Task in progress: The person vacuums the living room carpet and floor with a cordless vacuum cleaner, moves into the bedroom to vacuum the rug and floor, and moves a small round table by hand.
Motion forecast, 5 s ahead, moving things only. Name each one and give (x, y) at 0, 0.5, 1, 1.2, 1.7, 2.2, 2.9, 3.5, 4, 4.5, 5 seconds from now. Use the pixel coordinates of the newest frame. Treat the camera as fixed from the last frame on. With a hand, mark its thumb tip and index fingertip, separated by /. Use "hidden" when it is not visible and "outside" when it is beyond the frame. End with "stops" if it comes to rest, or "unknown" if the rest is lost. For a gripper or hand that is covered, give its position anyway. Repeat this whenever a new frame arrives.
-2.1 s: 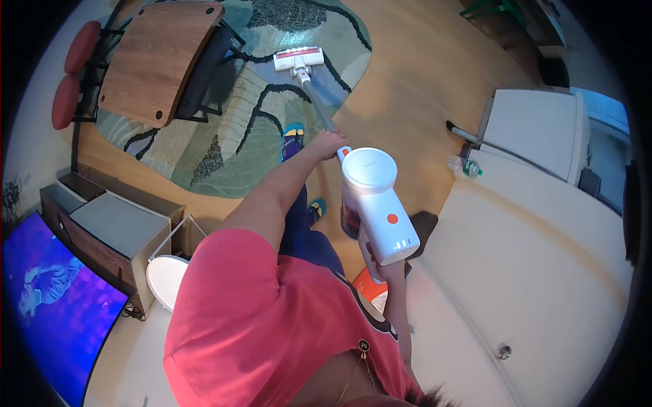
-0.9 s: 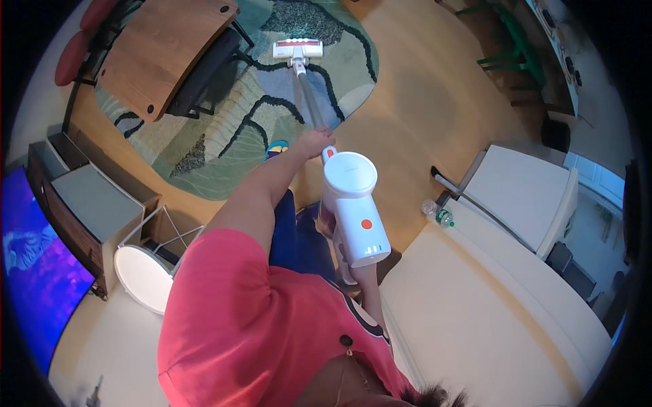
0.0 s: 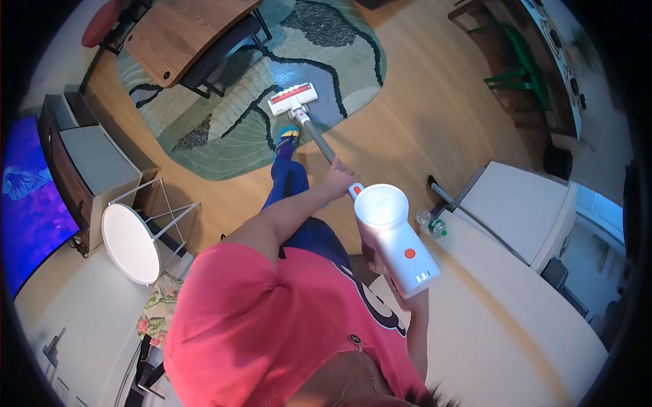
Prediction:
white cordless stick vacuum cleaner: (384, 222) (377, 171) (365, 131) (392, 149) (451, 196) (438, 136) (466, 90) (435, 25) (453, 17) (496, 45) (488, 38)
left hand: (346, 190)/(355, 183) (336, 136)/(342, 131) (331, 113)/(335, 106) (364, 121)/(364, 112) (419, 164)/(424, 162) (413, 111)/(417, 107) (413, 68)/(419, 67) (398, 16)/(401, 14) (419, 8)/(419, 8) (452, 33)/(454, 30) (442, 23)/(443, 22)
right hand: (391, 276)/(393, 260) (401, 229)/(410, 205) (393, 177)/(400, 157) (433, 206)/(437, 191) (456, 244)/(463, 225) (460, 184)/(464, 171) (482, 119)/(481, 117) (459, 50)/(461, 52) (488, 37)/(483, 31) (527, 66)/(521, 57) (517, 56)/(511, 48)

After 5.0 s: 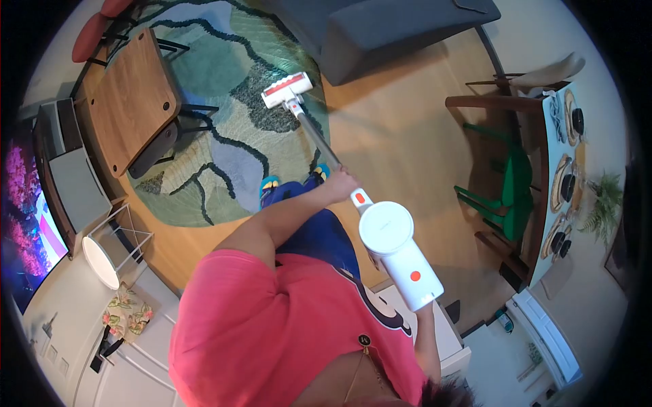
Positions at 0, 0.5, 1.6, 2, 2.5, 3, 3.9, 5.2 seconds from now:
white cordless stick vacuum cleaner: (389, 240) (334, 127) outside (293, 40) (348, 122) (409, 192) (286, 57) (281, 83)
left hand: (348, 192)/(352, 187) (301, 111)/(308, 102) (243, 86)/(242, 80) (237, 131)/(234, 124) (278, 156)/(276, 146) (350, 155)/(356, 148) (248, 63)/(250, 57) (249, 75)/(250, 68)
right hand: (402, 287)/(406, 271) (346, 178)/(347, 162) (252, 14)/(249, 9) (312, 78)/(317, 76) (364, 177)/(372, 176) (419, 266)/(418, 248) (333, 64)/(336, 54) (322, 87)/(319, 79)

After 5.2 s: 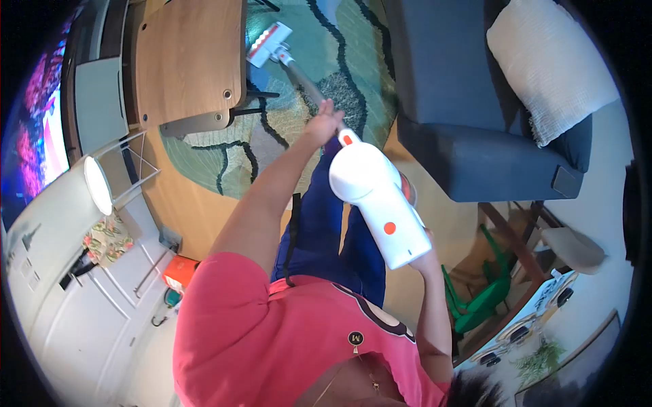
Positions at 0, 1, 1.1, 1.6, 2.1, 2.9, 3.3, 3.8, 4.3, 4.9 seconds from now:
white cordless stick vacuum cleaner: (365, 183) (449, 194) (447, 188) (370, 86) (323, 96) (397, 261) (369, 178) outside outside (403, 15)
left hand: (335, 126)/(340, 115) (389, 154)/(395, 141) (381, 145)/(389, 133) (325, 72)/(327, 60) (295, 72)/(295, 66) (374, 189)/(381, 182) (341, 107)/(349, 105) outside (273, 8)/outside (348, 6)/(354, 0)
right hand: (397, 243)/(401, 230) (477, 267)/(484, 249) (477, 263)/(487, 242) (453, 114)/(460, 106) (385, 128)/(389, 116) (391, 318)/(402, 311) (344, 241)/(353, 236) (331, 6)/(341, 14) (349, 16)/(353, 22) (413, 80)/(424, 60)

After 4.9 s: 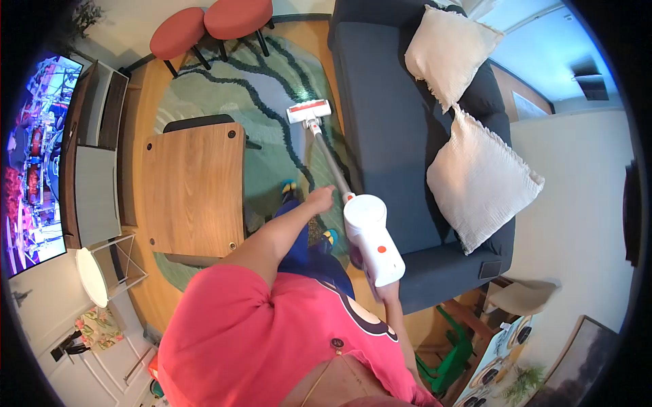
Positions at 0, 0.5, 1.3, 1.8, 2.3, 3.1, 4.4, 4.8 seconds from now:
white cordless stick vacuum cleaner: (366, 222) (349, 123) (367, 167) (373, 169) (323, 68) (338, 56) (368, 77) (298, 59)
left hand: (329, 199)/(332, 189) (298, 128)/(297, 125) (331, 150)/(331, 160) (341, 141)/(347, 148) (306, 66)/(304, 72) (300, 77)/(300, 79) (318, 95)/(316, 86) (262, 79)/(261, 72)
right hand: (369, 272)/(376, 256) (359, 165)/(364, 158) (382, 217)/(384, 204) (368, 198)/(375, 197) (322, 78)/(328, 73) (354, 77)/(357, 76) (412, 83)/(408, 73) (329, 57)/(320, 53)

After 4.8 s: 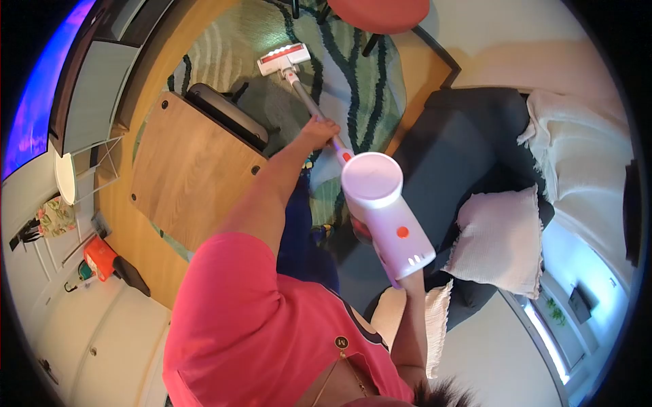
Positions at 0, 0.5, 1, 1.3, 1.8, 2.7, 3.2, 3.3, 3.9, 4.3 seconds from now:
white cordless stick vacuum cleaner: (374, 193) (339, 117) (342, 216) (358, 281) (361, 300) (323, 240) (363, 228) (374, 234) (437, 248) (459, 231)
left hand: (327, 145)/(334, 133) (287, 114)/(283, 100) (306, 227)/(305, 213) (301, 247)/(298, 234) (320, 267)/(321, 254) (248, 202)/(251, 191) (304, 182)/(305, 174) (318, 187)/(322, 175) (385, 213)/(394, 205) (396, 196)/(400, 186)
right hand: (389, 262)/(388, 249) (344, 175)/(348, 176) (348, 259)/(353, 247) (360, 311)/(366, 303) (357, 329)/(367, 316) (310, 276)/(313, 273) (354, 264)/(352, 260) (363, 283)/(372, 267) (450, 292)/(455, 281) (472, 287)/(477, 276)

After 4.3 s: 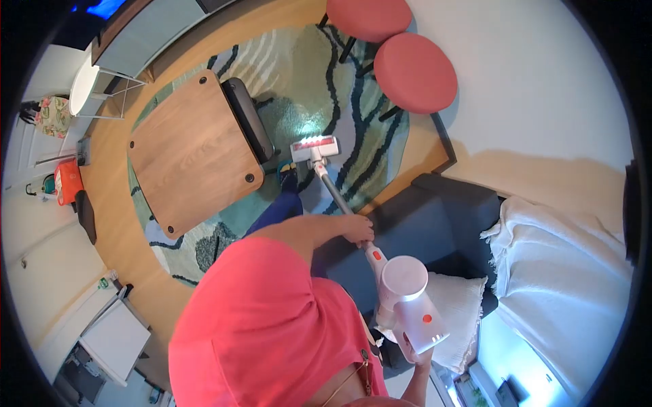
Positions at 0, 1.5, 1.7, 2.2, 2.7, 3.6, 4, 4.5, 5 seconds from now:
white cordless stick vacuum cleaner: (403, 289) (446, 141) (437, 129) (394, 65) (382, 4) outside outside (134, 12) (114, 12)
left hand: (359, 246)/(366, 239) (406, 129)/(411, 124) (399, 115)/(395, 117) (341, 67)/(346, 63) (330, 27)/(328, 21) (259, 7)/(257, 2) (198, 26)/(195, 25) (159, 61)/(150, 64) (131, 66)/(134, 71)
right hand: (402, 337)/(409, 329) (465, 141)/(464, 138) (453, 124)/(452, 123) (407, 77)/(409, 80) (419, 10)/(422, 12) outside outside outside outside

